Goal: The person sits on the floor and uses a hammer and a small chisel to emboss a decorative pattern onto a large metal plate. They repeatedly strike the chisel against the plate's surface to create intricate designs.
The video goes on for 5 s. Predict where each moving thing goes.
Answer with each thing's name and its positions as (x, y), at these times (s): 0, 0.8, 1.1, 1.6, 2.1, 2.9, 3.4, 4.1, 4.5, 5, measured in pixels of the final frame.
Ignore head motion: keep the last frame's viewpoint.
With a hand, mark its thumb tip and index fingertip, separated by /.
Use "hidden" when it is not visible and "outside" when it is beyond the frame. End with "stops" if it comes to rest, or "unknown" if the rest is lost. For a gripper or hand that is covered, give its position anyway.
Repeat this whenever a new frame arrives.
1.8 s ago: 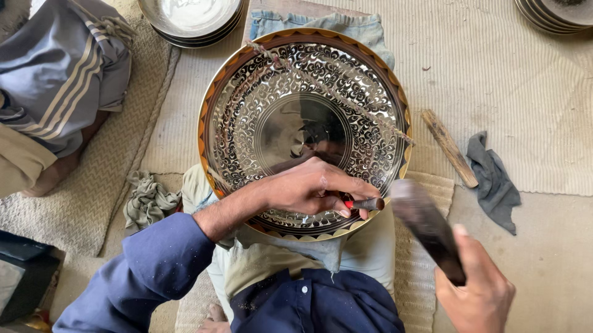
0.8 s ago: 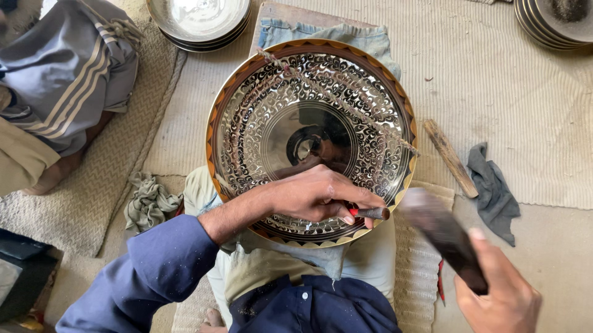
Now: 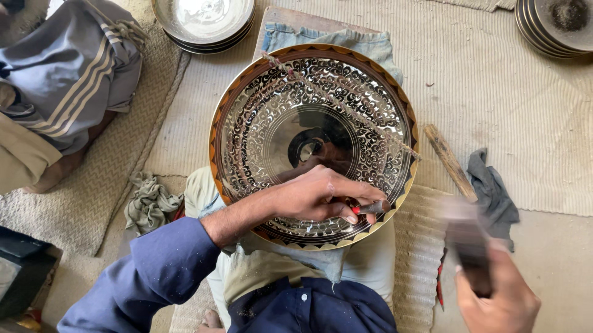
dark wooden mallet stick: (469, 248) (436, 243) (451, 243) (459, 228) (499, 221) (488, 226) (445, 257) (484, 264) (493, 265) (442, 257)
small metal chisel with red band: (371, 208) (374, 214) (374, 209) (375, 206) (376, 206) (378, 208) (382, 221) stops
left hand: (352, 218)/(388, 196) (356, 221)/(390, 206) (359, 222)/(389, 196) (361, 218)/(389, 196) (360, 216)/(391, 197) (362, 219)/(391, 201) (358, 218)/(401, 214) (359, 227)/(400, 218) stops
right hand: (463, 269)/(485, 236) (449, 272)/(465, 247) (461, 267)/(479, 244) (454, 261)/(489, 221) (458, 253)/(500, 214) (459, 260)/(507, 214) (439, 280)/(472, 263) (447, 279)/(502, 252) (455, 280)/(493, 260) (459, 285)/(461, 281)

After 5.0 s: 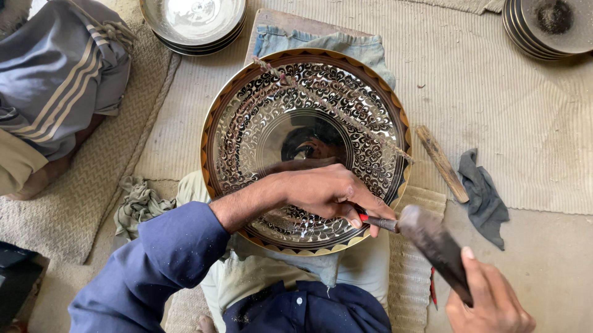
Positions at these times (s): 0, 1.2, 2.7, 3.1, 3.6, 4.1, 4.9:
dark wooden mallet stick: (440, 253) (439, 273) (403, 243) (410, 240) (427, 240) (427, 242) (422, 247)
small metal chisel with red band: (378, 222) (358, 202) (356, 220) (358, 219) (360, 220) (360, 222) (354, 208)
left hand: (360, 228)/(402, 218) (347, 217)/(373, 193) (341, 229)/(372, 210) (344, 227)/(373, 211) (345, 230)/(374, 213) (345, 229)/(373, 215) (349, 223)/(371, 202)
right hand: (457, 281)/(459, 277) (387, 268)/(408, 262) (420, 274)/(429, 241) (426, 271)/(436, 234) (425, 268)/(454, 230) (429, 268)/(452, 234) (401, 268)/(429, 241)

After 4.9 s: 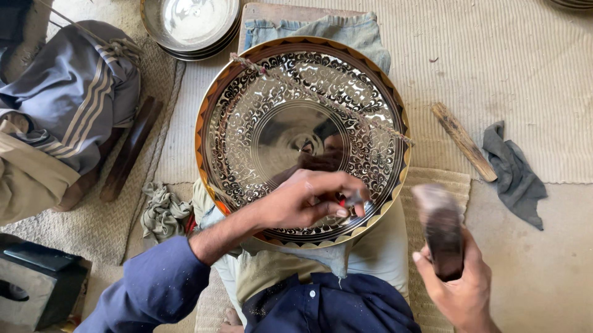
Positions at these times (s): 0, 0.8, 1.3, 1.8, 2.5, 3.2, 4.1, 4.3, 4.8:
dark wooden mallet stick: (442, 233) (516, 232) (438, 205) (418, 199) (425, 194) (457, 179) (458, 252) (456, 240) (544, 324)
small metal chisel with red band: (351, 200) (358, 206) (355, 195) (355, 197) (355, 197) (355, 199) (357, 196) (367, 212) (367, 224)
left hand: (347, 215)/(368, 192) (345, 221)/(371, 196) (348, 216)/(364, 186) (349, 214)/(364, 185) (347, 212)/(363, 182) (350, 217)/(364, 189) (352, 217)/(371, 186) (350, 231)/(381, 203) (349, 239)/(384, 215)
right hand: (420, 256)/(449, 226) (445, 238)/(495, 223) (442, 240)/(465, 195) (452, 235)/(439, 185) (449, 224)/(455, 173) (447, 231)/(471, 163) (402, 254)/(437, 232) (408, 266)/(437, 251) (470, 292)/(492, 294)

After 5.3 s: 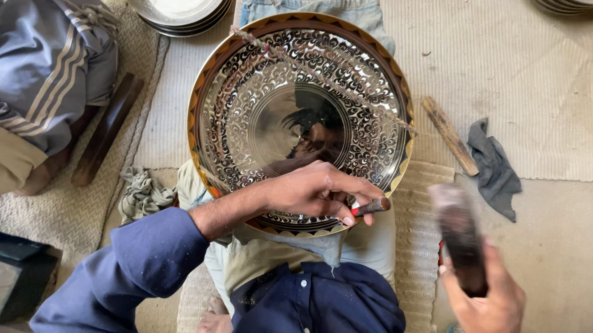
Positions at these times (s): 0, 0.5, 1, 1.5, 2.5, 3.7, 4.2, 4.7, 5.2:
dark wooden mallet stick: (461, 240) (434, 228) (488, 219) (437, 226) (442, 211) (524, 251) (429, 206) (488, 179) (426, 197)
small metal chisel with red band: (370, 207) (368, 208) (370, 207) (369, 206) (366, 196) (369, 199) (366, 196) (369, 193) (364, 195)
left hand: (352, 225)/(386, 197) (354, 225)/(387, 195) (356, 223)/(388, 195) (354, 223)/(386, 193) (357, 217)/(380, 183) (360, 217)/(383, 193) (360, 215)/(382, 187) (360, 215)/(379, 183) (360, 215)/(369, 187)
right hand: (448, 271)/(487, 239) (466, 259)/(466, 219) (462, 258)/(501, 202) (468, 254)/(466, 217) (395, 240)/(416, 227) (487, 245)/(500, 249) (455, 248)/(466, 212) (461, 235)/(504, 179) (474, 235)/(456, 185)

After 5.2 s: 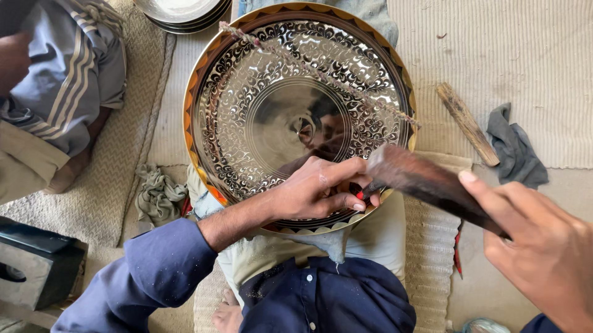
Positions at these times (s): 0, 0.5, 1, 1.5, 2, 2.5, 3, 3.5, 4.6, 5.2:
dark wooden mallet stick: (438, 189) (488, 171) (435, 189) (494, 211) (472, 253) (473, 217) (510, 198) (561, 192) (457, 151) (433, 166)
small metal chisel with red band: (368, 190) (370, 186) (366, 189) (406, 263) (387, 317) (344, 210) (355, 180) stops
left hand: (364, 210)/(373, 181) (359, 207)/(377, 175) (360, 208)/(375, 177) (325, 275)/(373, 263) (334, 330)/(355, 328) (332, 228)/(345, 217) (352, 197)/(366, 167) (351, 197)/(369, 169) (356, 193)/(366, 162) (357, 194)/(364, 164)
right hand: (493, 228)/(471, 175) (473, 226)/(503, 159) (489, 229)/(467, 174) (431, 225)/(461, 209) (396, 232)/(454, 221) (393, 243)/(409, 228) (448, 259)/(474, 230) (476, 222)/(493, 214) (465, 202)/(481, 126) (471, 206)/(471, 143)

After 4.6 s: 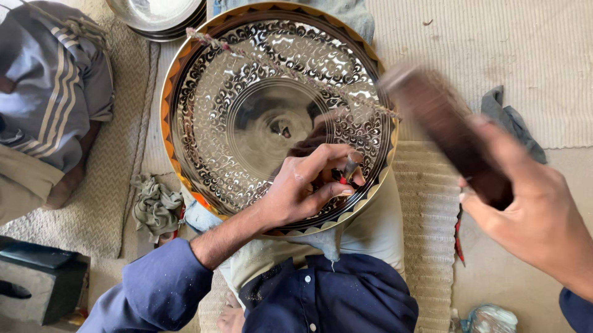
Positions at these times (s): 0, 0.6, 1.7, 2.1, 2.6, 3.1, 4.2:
dark wooden mallet stick: (448, 136) (426, 153) (448, 123) (411, 152) (443, 188) (529, 181) (457, 162)
small metal chisel with red band: (349, 169) (348, 169) (351, 168) (338, 165) (352, 156) (364, 178) (361, 177)
left hand: (348, 187)/(355, 153) (349, 187)/(353, 156) (350, 187)/(355, 156) (344, 178)/(350, 147) (354, 184)/(362, 140) (356, 199)/(373, 164) (354, 198)/(369, 166)
right hand: (459, 189)/(471, 108) (468, 192)/(463, 127) (466, 182)/(479, 97) (441, 195)/(444, 134) (396, 230)/(421, 211) (476, 234)/(532, 192) (489, 204)/(496, 143)

